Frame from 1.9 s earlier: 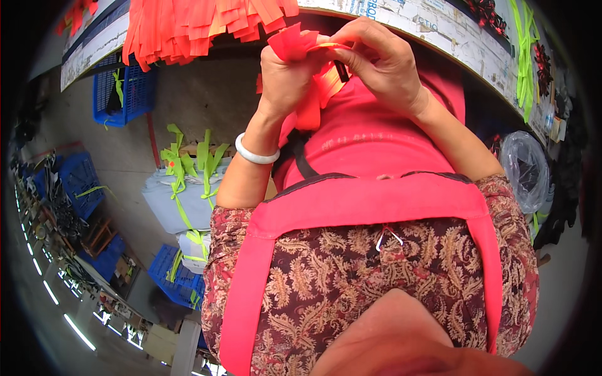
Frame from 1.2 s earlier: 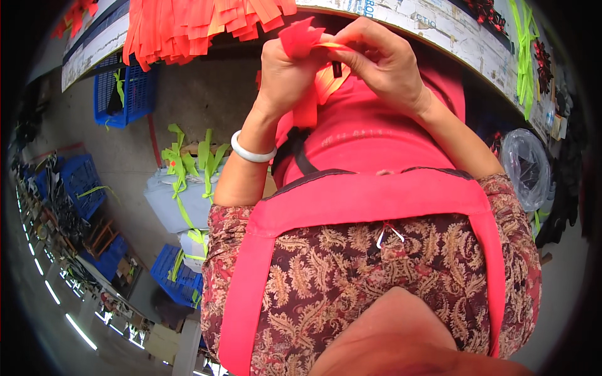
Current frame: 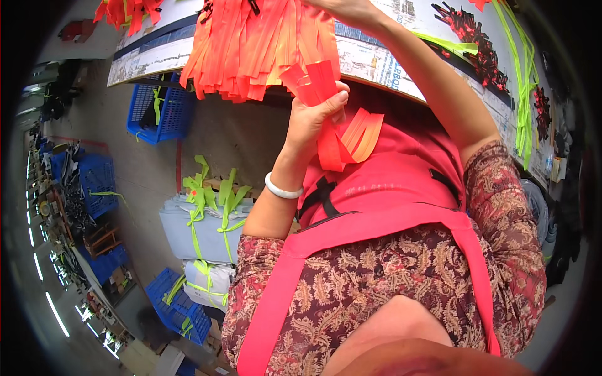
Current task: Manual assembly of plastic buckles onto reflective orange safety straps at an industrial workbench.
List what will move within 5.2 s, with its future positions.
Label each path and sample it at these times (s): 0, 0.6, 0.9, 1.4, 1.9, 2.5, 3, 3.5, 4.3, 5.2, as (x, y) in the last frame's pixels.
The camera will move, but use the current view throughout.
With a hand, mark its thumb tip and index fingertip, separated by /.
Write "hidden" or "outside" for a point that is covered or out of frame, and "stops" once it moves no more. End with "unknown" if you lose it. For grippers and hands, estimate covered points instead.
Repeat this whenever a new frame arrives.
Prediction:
bunch of orange straps: (315, 88) (314, 76) (341, 97) (364, 96) (361, 92) (358, 83) (367, 99) (355, 87) (361, 104) (363, 77)
orange strap: (316, 33) (335, 30) hidden hidden hidden hidden hidden hidden hidden hidden
orange strap: hidden (363, 107) (368, 133) (373, 127) (371, 131) (373, 127) (375, 130) (363, 133) (356, 151) (372, 128)
handful of black and red buckles: hidden hidden hidden hidden hidden hidden hidden hidden (489, 65) (454, 85)
left hand: (344, 94)/(345, 89) (347, 81)/(349, 76) (367, 108)/(369, 106) (387, 105)/(386, 105) (380, 103)/(380, 108) (381, 97)/(382, 100) (387, 111)/(388, 109) (380, 100)/(381, 107) (381, 119)/(385, 120) (393, 91)/(394, 84)
right hand: outside (379, 84)/(374, 85) (381, 109)/(380, 107) (392, 101)/(392, 116) (392, 108)/(392, 120) (400, 101)/(397, 113) (394, 114)/(394, 121) (414, 94)/(416, 93) (481, 56)/(485, 58) (461, 60)/(449, 59)

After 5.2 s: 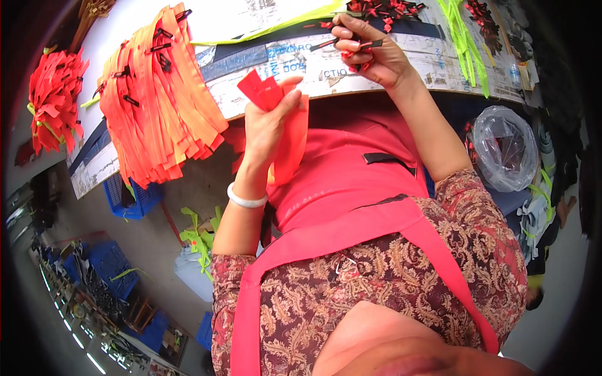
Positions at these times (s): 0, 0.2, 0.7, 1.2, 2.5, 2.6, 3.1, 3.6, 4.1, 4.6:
bunch of orange straps: (263, 93) (258, 87) (237, 112) (247, 119) (259, 129) (262, 129) (233, 138) (221, 139) (225, 142) (228, 140)
orange strap: (294, 136) (297, 133) (280, 152) (283, 157) (285, 162) (287, 162) (275, 159) (274, 159) (272, 166) (270, 155)
handful of black and red buckles: (357, 49) (322, 79) (339, 85) (319, 108) (313, 97) (311, 97) (316, 90) (301, 106) (298, 112) (303, 113)
black and red buckle: hidden hidden (272, 96) (281, 103) (279, 118) (279, 118) (280, 129) (275, 144) (277, 153) (275, 148)
left hand: (297, 91)/(298, 82) (288, 77)/(295, 69) (266, 108)/(270, 102) (276, 113)/(277, 106) (281, 128)/(285, 119) (283, 128)/(287, 121) (268, 131)/(269, 121) (254, 133)/(261, 125) (256, 139)/(263, 134) (261, 137)/(261, 126)
right hand: (351, 19)/(339, 24) (303, 64)/(296, 69) (318, 59)/(310, 68) (292, 96)/(287, 116) (287, 113)/(287, 114) (284, 115)/(287, 115) (293, 103)/(296, 108) (274, 131)/(278, 128) (273, 139)/(280, 137) (274, 130)/(270, 121)

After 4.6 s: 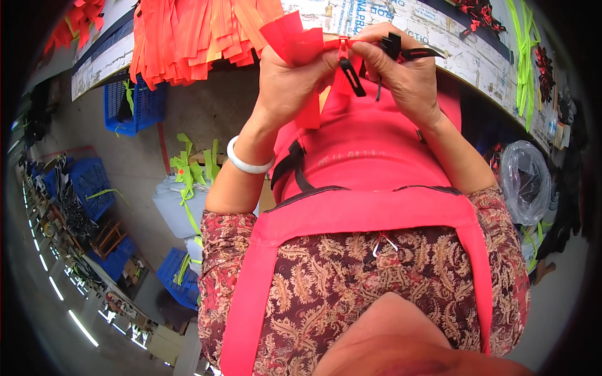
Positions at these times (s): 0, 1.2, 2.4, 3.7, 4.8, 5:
bunch of orange straps: (295, 42) (322, 59) (300, 53) (284, 58) (307, 69) (308, 69)
orange strap: (340, 77) (350, 61) (341, 56) (343, 71) stops
handful of black and red buckles: (400, 50) (383, 63) (384, 51) (372, 53) (380, 71) (377, 73)
black and red buckle: (350, 72) (345, 88) (346, 82) (337, 84) (353, 96) (351, 97)
left hand: (338, 54)/(341, 43) (343, 66)/(351, 55) (338, 64)/(342, 57) (326, 63)/(333, 64) (345, 79)/(345, 70) (346, 79)/(346, 70)
right hand: (361, 52)/(356, 43) (349, 73)/(350, 55) (355, 61)/(356, 57) (349, 75)/(353, 73) (347, 83)/(350, 68) (347, 81)/(350, 66)

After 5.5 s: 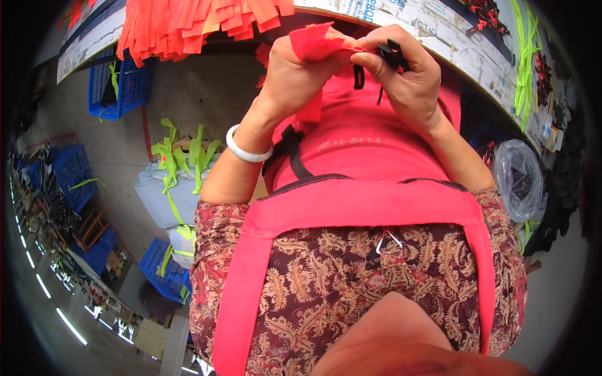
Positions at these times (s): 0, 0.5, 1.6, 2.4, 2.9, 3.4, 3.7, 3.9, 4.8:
bunch of orange straps: (313, 43) (325, 45) (332, 46) (333, 35) (293, 22) (324, 33) (255, 29) (301, 29) (338, 22)
orange strap: (355, 48) (352, 47) (354, 49) (337, 92) (341, 50) (374, 52) outside outside outside
handful of black and red buckles: (392, 56) (394, 55) (385, 50) (353, 81) (381, 26) (369, 66) outside hidden outside
black and red buckle: (358, 75) (364, 76) (356, 75) (354, 62) (353, 54) (334, 6) outside hidden hidden
left hand: (351, 57)/(357, 47) (354, 59)/(359, 50) (348, 53)/(360, 46) (373, 49)/(372, 48) (339, 30)/(340, 27) (370, 38)/(371, 31) (307, 20)/(311, 18) (353, 38)/(354, 36) (376, 47)/(373, 46)
right hand: (357, 62)/(362, 47) (357, 60)/(365, 45) (356, 57)/(358, 47) (339, 91)/(338, 83) (359, 33)/(354, 37) (342, 60)/(341, 51) outside unknown

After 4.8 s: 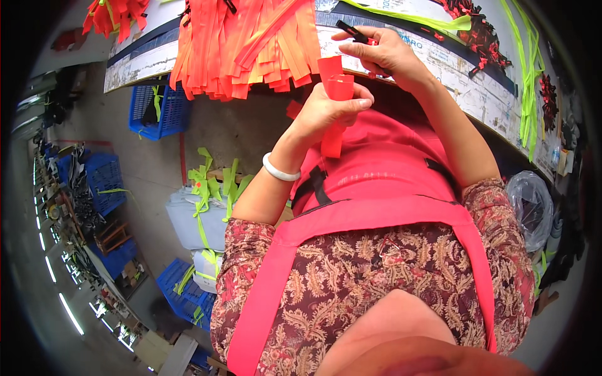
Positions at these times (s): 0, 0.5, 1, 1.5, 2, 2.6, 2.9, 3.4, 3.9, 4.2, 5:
bunch of orange straps: (337, 85) (350, 82) (318, 77) (342, 90) (350, 91) (345, 88) (349, 91) (332, 89) (329, 98) (319, 99) (309, 91)
orange strap: hidden (351, 58) (448, 82) (403, 90) (407, 85) (348, 123) (350, 126) (338, 127) (336, 136) (330, 137) (345, 108)
handful of black and red buckles: (360, 39) (371, 43) (497, 67) (394, 101) (398, 104) (404, 95) (397, 90) (390, 91) (396, 85) (394, 83) (417, 92)
left hand: (368, 104)/(368, 103) (376, 105)/(375, 103) (343, 71)/(353, 75) (364, 96)/(360, 93) (367, 97)/(361, 97) (360, 91)/(362, 96) (365, 96)/(368, 98) (354, 89)/(356, 90) (352, 96)/(353, 96) (344, 97)/(346, 91) (339, 90)/(341, 85)
right hand: (345, 50)/(340, 48) (361, 50)/(361, 48) (471, 62)/(474, 59) (372, 91)/(374, 91) (373, 97)/(376, 100) (369, 81)/(359, 84) (364, 86)/(357, 91) (380, 84)/(373, 90) (381, 81)/(376, 79) (381, 88)/(373, 87) (410, 83)/(406, 89)

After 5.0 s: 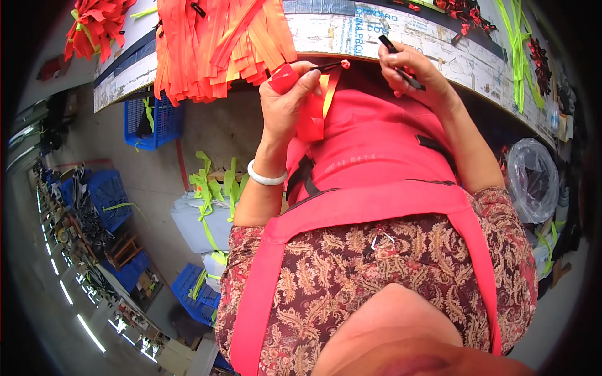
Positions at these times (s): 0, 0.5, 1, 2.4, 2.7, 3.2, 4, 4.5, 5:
bunch of orange straps: (285, 80) (310, 86) (319, 89) (319, 63) (326, 63) (311, 74) (311, 80) (289, 79) (291, 84)
orange strap: (325, 92) (323, 123) (330, 118) (339, 92) (346, 93) (338, 96) (333, 102) (341, 80) (339, 89)
handful of black and red buckles: (400, 66) (381, 80) (380, 76) (379, 53) (387, 57) (378, 69) (368, 84) (376, 76) (371, 85)
black and red buckle: (332, 66) (351, 77) (351, 85) (348, 56) (355, 58) (345, 64) (346, 82) (336, 91) (334, 105)
left hand: (315, 74)/(318, 69) (334, 84)/(335, 84) (344, 94)/(342, 89) (338, 63)/(345, 68) (345, 63)/(352, 64) (336, 70)/(344, 65) (335, 76)/(340, 73) (322, 78)/(327, 72) (320, 86)/(327, 83)
right hand: (391, 58)/(387, 64) (363, 68)/(357, 76) (361, 76)/(356, 76) (357, 50)/(353, 51) (364, 53)/(361, 55) (351, 60)/(346, 63) (342, 69)/(344, 75) (348, 68)/(342, 69) (342, 87)/(342, 89)

